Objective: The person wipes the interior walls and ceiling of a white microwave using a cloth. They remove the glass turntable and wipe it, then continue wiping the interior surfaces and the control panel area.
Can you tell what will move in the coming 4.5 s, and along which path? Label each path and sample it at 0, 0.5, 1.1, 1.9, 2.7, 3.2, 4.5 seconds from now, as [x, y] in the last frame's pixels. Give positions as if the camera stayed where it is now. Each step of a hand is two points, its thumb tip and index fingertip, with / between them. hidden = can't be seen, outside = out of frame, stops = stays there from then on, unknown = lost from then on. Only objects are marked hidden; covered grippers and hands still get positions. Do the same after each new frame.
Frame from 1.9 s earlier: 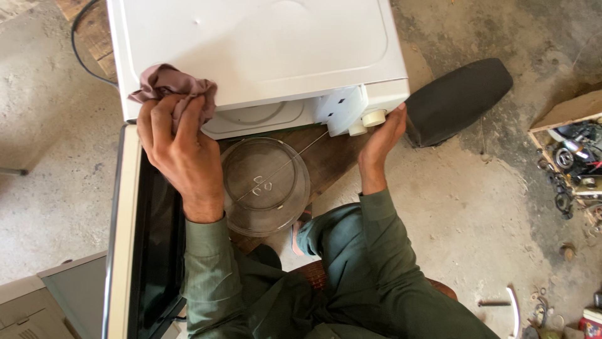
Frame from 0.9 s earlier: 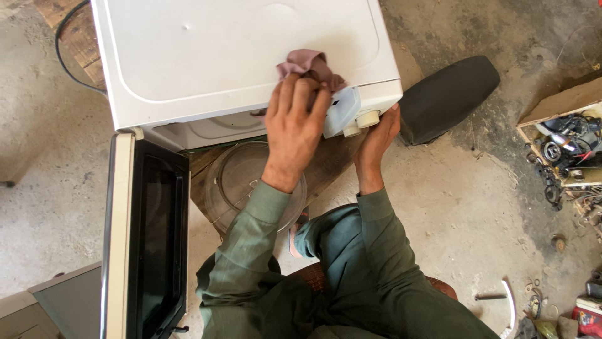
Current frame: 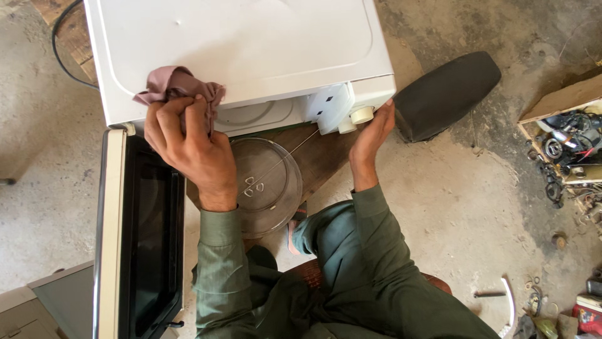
mauve cleaning cloth: [179, 92] [321, 66] [278, 75] [253, 80] [246, 78] [335, 71] [378, 77]
left hand: [206, 105]/[203, 103] [339, 88]/[336, 77] [295, 92]/[290, 88] [274, 92]/[272, 90] [255, 109]/[262, 95] [349, 100]/[354, 68] [404, 84]/[389, 57]
right hand: [390, 104]/[376, 90] [390, 102]/[373, 91] [390, 102]/[372, 92] [389, 105]/[375, 91] [387, 105]/[372, 91] [386, 104]/[367, 100] [346, 133]/[371, 112]

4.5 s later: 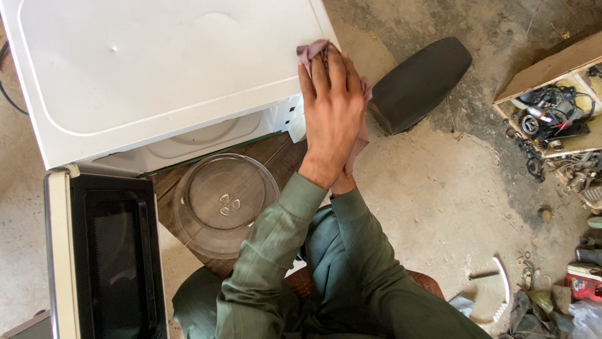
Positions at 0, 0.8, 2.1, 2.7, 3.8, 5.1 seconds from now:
mauve cleaning cloth: [331, 77] [316, 93] [331, 99] [316, 122] [302, 143] [300, 113]
left hand: [359, 81]/[339, 56] [323, 113]/[340, 86] [336, 115]/[346, 94] [321, 122]/[314, 104] [304, 145]/[293, 122] [319, 136]/[297, 109]
right hand: [315, 134]/[338, 111] [315, 116]/[333, 95] [330, 112]/[341, 97] [320, 122]/[329, 101] [351, 99]/[335, 94] [349, 99]/[334, 99]

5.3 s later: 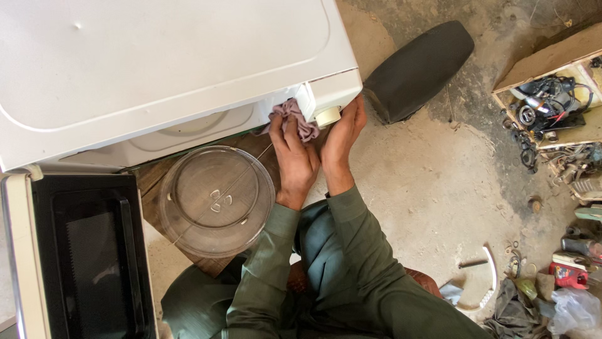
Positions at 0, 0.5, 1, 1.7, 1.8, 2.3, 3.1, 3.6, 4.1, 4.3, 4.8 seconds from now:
mauve cleaning cloth: [292, 119] [287, 132] [275, 129] [289, 110] [286, 116] [280, 120] [227, 122] [266, 108] [248, 115] [296, 100] [253, 113]
left hand: [304, 140]/[289, 113] [296, 148]/[284, 126] [283, 150]/[286, 128] [301, 127]/[293, 110] [296, 131]/[289, 114] [298, 132]/[290, 117] [243, 114]/[236, 111] [280, 102]/[279, 94] [265, 112]/[258, 106] [296, 106]/[297, 96] [272, 109]/[267, 102]

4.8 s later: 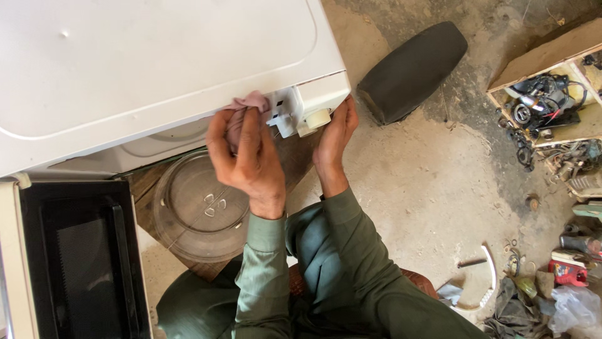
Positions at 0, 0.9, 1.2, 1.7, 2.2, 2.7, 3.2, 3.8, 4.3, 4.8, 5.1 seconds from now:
mauve cleaning cloth: [245, 117] [269, 131] [242, 139] [260, 125] [125, 156] [46, 183] [55, 189] [90, 185] [109, 169] [169, 146] [150, 153]
left hand: [264, 112]/[257, 105] [270, 143]/[275, 129] [238, 161]/[235, 131] [166, 142]/[188, 132] [157, 149]/[170, 140] [173, 160]/[193, 151] [174, 160]/[199, 149] [183, 160]/[208, 146] [196, 154]/[218, 147] [200, 173]/[185, 174] [182, 180]/[161, 173]
right hand: [342, 98]/[331, 88] [349, 102]/[343, 90] [239, 171]/[255, 141] [256, 137]/[262, 126] [116, 167]/[121, 154] [29, 202]/[34, 189] [65, 202]/[57, 193] [101, 194]/[93, 187] [125, 181]/[109, 170] [182, 165]/[164, 146] [157, 169]/[142, 158]

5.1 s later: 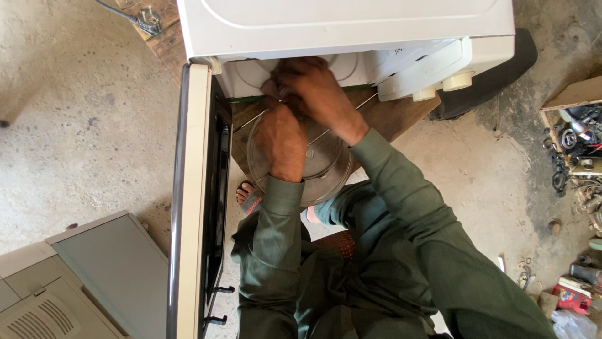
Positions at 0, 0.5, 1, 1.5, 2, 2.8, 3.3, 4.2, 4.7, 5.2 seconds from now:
mauve cleaning cloth: [284, 80] [257, 80] [299, 80] [315, 76] [263, 79] [330, 75] [298, 74] hidden hidden [323, 70]
left hand: [291, 117]/[273, 106] [276, 112]/[259, 108] [280, 107]/[264, 115] [273, 102]/[263, 108] [259, 109]/[252, 110] [265, 105]/[253, 110] [277, 123]/[263, 124] [272, 119]/[265, 118] [263, 109]/[258, 115] [263, 108]/[256, 113]
right hand: [284, 98]/[277, 83] [248, 92]/[240, 84] [297, 98]/[290, 82] [315, 96]/[307, 83] [251, 98]/[242, 85] [331, 93]/[323, 82] [301, 96]/[292, 85] [244, 36]/[248, 23] [258, 73]/[258, 61] [327, 83]/[317, 70]

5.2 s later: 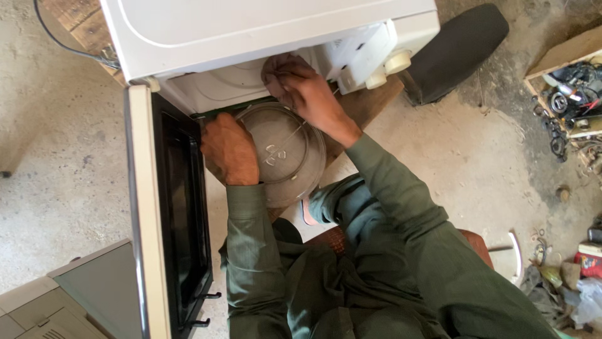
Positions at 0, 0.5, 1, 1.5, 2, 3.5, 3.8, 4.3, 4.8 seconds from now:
mauve cleaning cloth: [282, 75] [324, 109] [318, 113] [307, 124] [321, 127] [319, 111] [309, 117] [314, 120] [318, 106]
thin turntable roller ring: [268, 145] [268, 145] [270, 147] [284, 128] [264, 115] [269, 96] [258, 95] [264, 93] [271, 89]
left hand: [235, 120]/[229, 126] [232, 124]/[231, 124] [244, 120]/[240, 117] [258, 124]/[269, 130] [315, 145]/[305, 154] [303, 142]/[288, 138] [288, 140]/[286, 136] [279, 142]/[286, 131] [264, 129]/[267, 120]
right hand: [288, 87]/[276, 77] [334, 95]/[331, 102] [321, 105]/[327, 101] [327, 113]/[311, 106] [321, 115]/[310, 115] [320, 89]/[311, 94] [310, 105]/[302, 112] [311, 106]/[305, 114] [322, 86]/[316, 90]

